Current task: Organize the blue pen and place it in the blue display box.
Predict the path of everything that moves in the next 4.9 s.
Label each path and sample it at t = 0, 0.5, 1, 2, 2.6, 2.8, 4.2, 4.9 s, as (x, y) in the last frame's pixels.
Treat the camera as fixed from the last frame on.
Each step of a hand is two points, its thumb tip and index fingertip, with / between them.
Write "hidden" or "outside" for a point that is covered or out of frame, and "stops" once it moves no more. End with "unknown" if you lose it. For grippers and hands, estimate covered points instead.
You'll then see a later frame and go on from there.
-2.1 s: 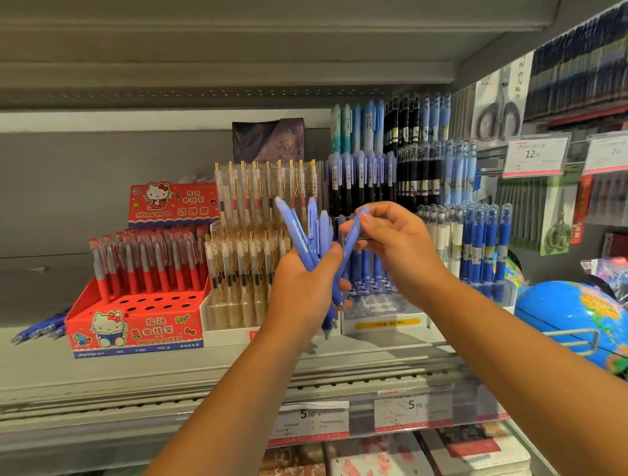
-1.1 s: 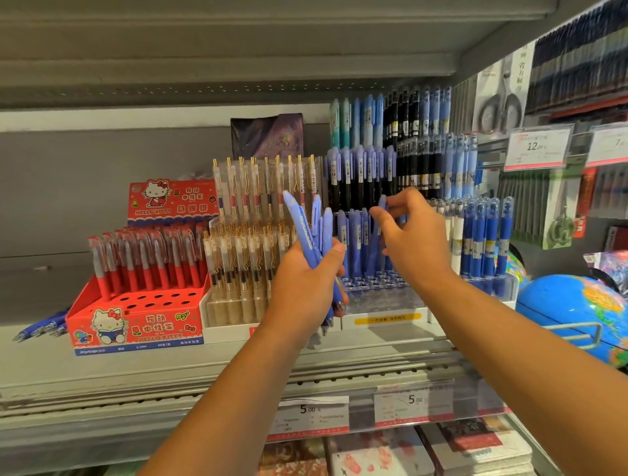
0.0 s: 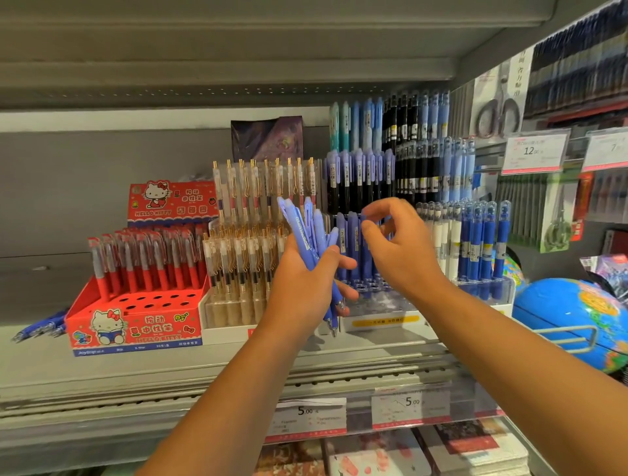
blue pen: hidden (335, 248) (361, 244) (385, 239) (378, 245) (378, 246) hidden hidden
blue pen: hidden hidden hidden hidden hidden hidden (379, 232) (389, 246)
left hand: (336, 244)/(326, 222) (342, 240)/(333, 222) (335, 241)/(335, 234) (334, 234)/(337, 246) (338, 238)/(338, 240) (337, 238)/(337, 238) (332, 239)/(339, 247) (337, 247)/(342, 240)
right hand: (365, 219)/(363, 213) (340, 243)/(334, 236) (388, 200)/(387, 196) (382, 203)/(390, 198) (373, 231)/(382, 214) (375, 238)/(387, 232) (386, 190)/(388, 178) (378, 225)/(392, 215)

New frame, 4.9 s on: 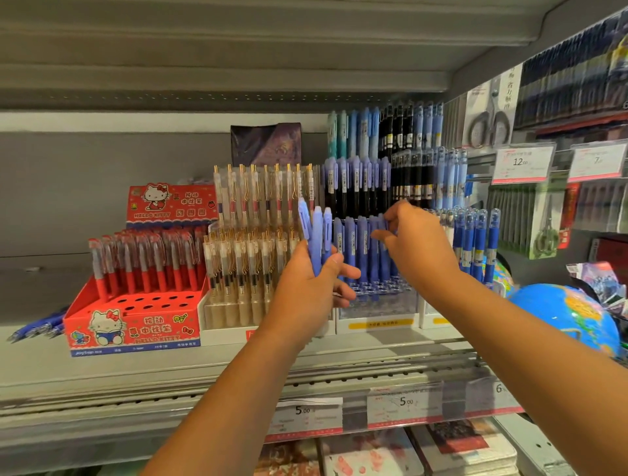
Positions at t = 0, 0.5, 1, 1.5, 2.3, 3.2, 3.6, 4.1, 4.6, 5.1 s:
bunch of blue pens: (318, 255) (324, 252) (320, 252) (325, 252) (320, 249) (320, 256) (320, 257) (316, 258) (304, 257) (306, 246)
blue pen: hidden hidden (333, 258) (341, 264) (401, 234) (397, 250) (397, 254) (396, 266) hidden hidden
blue pen: hidden hidden hidden hidden hidden (331, 243) (332, 245) (333, 245) (349, 236) (355, 234)
left hand: (335, 251)/(340, 245) (341, 247)/(346, 247) (341, 250)/(347, 241) (348, 250)/(355, 242) (340, 257)/(340, 252) (335, 254)/(340, 243) (335, 254)/(343, 246) (336, 252)/(347, 244) (320, 247)/(331, 256) (313, 247)/(316, 255)
right hand: (374, 230)/(387, 221) (389, 238)/(397, 226) (342, 221)/(340, 213) (346, 230)/(341, 222) (396, 201)/(409, 192) (400, 232)/(404, 209) (409, 240)/(408, 238) (342, 225)/(334, 218) (359, 209)/(364, 189) (361, 208)/(365, 183)

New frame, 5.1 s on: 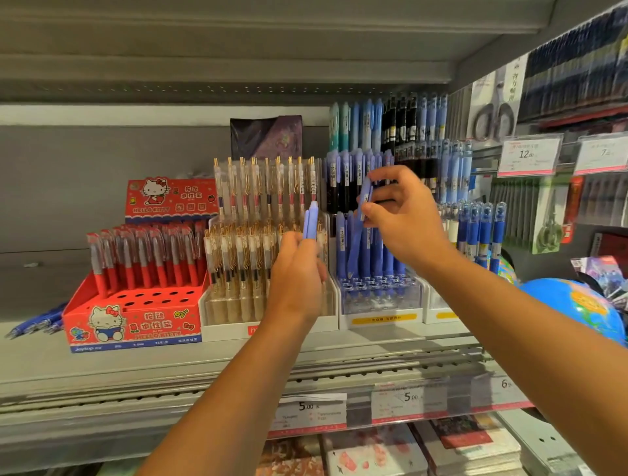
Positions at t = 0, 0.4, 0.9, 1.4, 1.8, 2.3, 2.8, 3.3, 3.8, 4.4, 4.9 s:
bunch of blue pens: (308, 240) (333, 237) (338, 249) (358, 254) (376, 230) (356, 247) (357, 251) hidden hidden hidden hidden
blue pen: (358, 228) (344, 257) (353, 254) hidden hidden hidden hidden hidden hidden hidden hidden
left hand: (316, 241)/(319, 249) (324, 237)/(346, 240) (338, 240)/(343, 235) (365, 255)/(364, 250) (354, 234)/(349, 193) (357, 248)/(347, 199) (353, 237)/(343, 191) (167, 321)/(165, 289) outside (56, 304)/(22, 313) (82, 314)/(46, 321)
right hand: (365, 201)/(368, 176) (344, 233)/(344, 213) (354, 228)/(348, 209) (362, 224)/(364, 207) (382, 199)/(385, 184) (358, 229)/(360, 220) (365, 237)/(362, 212) (225, 328)/(218, 301) outside/(3, 286) (75, 292)/(79, 286) (89, 307)/(100, 300)

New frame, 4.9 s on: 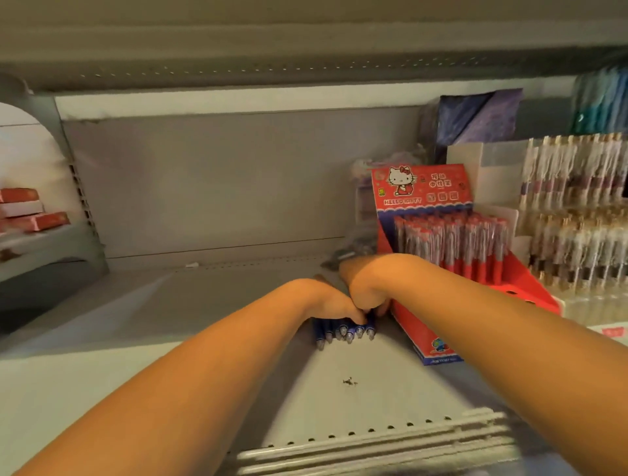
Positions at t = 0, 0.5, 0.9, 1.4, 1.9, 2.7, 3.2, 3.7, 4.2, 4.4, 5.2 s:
bunch of blue pens: (344, 324) (327, 326) (309, 325) (314, 331) (322, 302) outside outside outside outside outside outside
blue pen: hidden hidden (344, 310) (338, 266) (387, 248) outside outside outside outside outside outside
left hand: (361, 319)/(346, 329) (359, 322)/(336, 336) (354, 319)/(320, 309) (320, 330)/(320, 335) (350, 312)/(342, 311) outside outside outside outside outside outside
right hand: (364, 311)/(359, 302) (352, 315)/(342, 301) (341, 290)/(340, 282) (333, 260)/(318, 259) (378, 235)/(390, 203) outside outside outside outside outside outside

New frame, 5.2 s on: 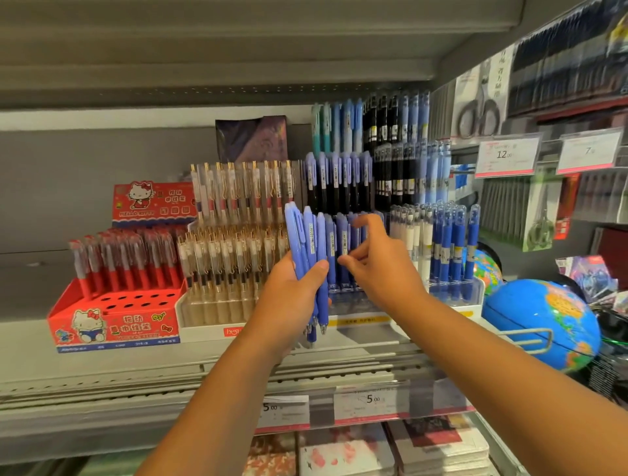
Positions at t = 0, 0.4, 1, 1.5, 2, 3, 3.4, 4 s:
blue pen: hidden (331, 274) (372, 238) (359, 248) (356, 250) hidden hidden hidden
blue pen: hidden hidden hidden hidden hidden (339, 281) (372, 236) (370, 250)
left hand: (322, 255)/(325, 246) (334, 257)/(341, 248) (324, 265)/(329, 252) (320, 267)/(322, 246) (322, 268)/(326, 251) (334, 263)/(344, 257) (323, 259)/(333, 257) (319, 262)/(324, 247)
right hand: (339, 255)/(352, 221) (326, 248)/(332, 218) (366, 215)/(384, 187) (357, 221)/(364, 209) (355, 235)/(361, 223) (345, 249)/(342, 225) (379, 207)/(380, 184) (386, 223)/(373, 207)

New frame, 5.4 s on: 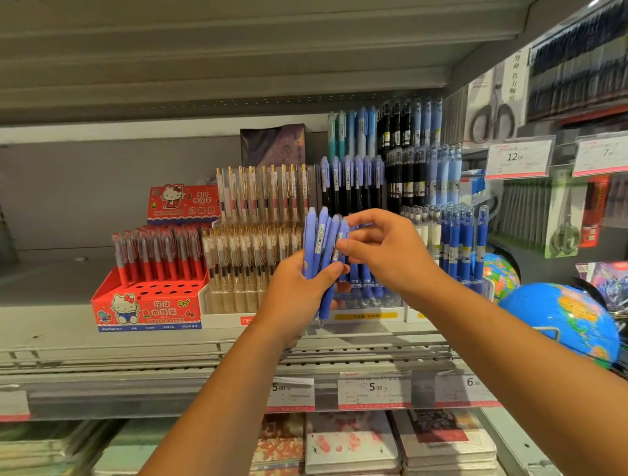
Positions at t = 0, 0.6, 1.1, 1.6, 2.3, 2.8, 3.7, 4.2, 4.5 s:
bunch of blue pens: (317, 261) (312, 259) (314, 259) (312, 261) (316, 259) (301, 255) (307, 256) (318, 262) (318, 262)
blue pen: (334, 269) (391, 230) (390, 249) (390, 251) (390, 260) (389, 268) hidden hidden hidden
blue pen: hidden hidden hidden hidden (328, 261) (348, 231) (330, 254) hidden hidden
blue pen: hidden hidden hidden hidden hidden hidden (316, 248) (335, 255) (345, 255)
left hand: (337, 261)/(340, 247) (328, 255)/(335, 250) (331, 256)/(337, 253) (329, 256)/(335, 249) (336, 256)/(344, 245) (321, 246)/(325, 260) (318, 250)/(326, 244) (338, 260)/(347, 251) (337, 258)/(346, 255)
right hand: (339, 242)/(343, 224) (398, 202)/(392, 181) (404, 228)/(388, 203) (414, 231)/(397, 210) (332, 231)/(333, 219) (361, 198)/(365, 187) (334, 238)/(336, 229) (341, 231)/(348, 216) (358, 228)/(361, 214)

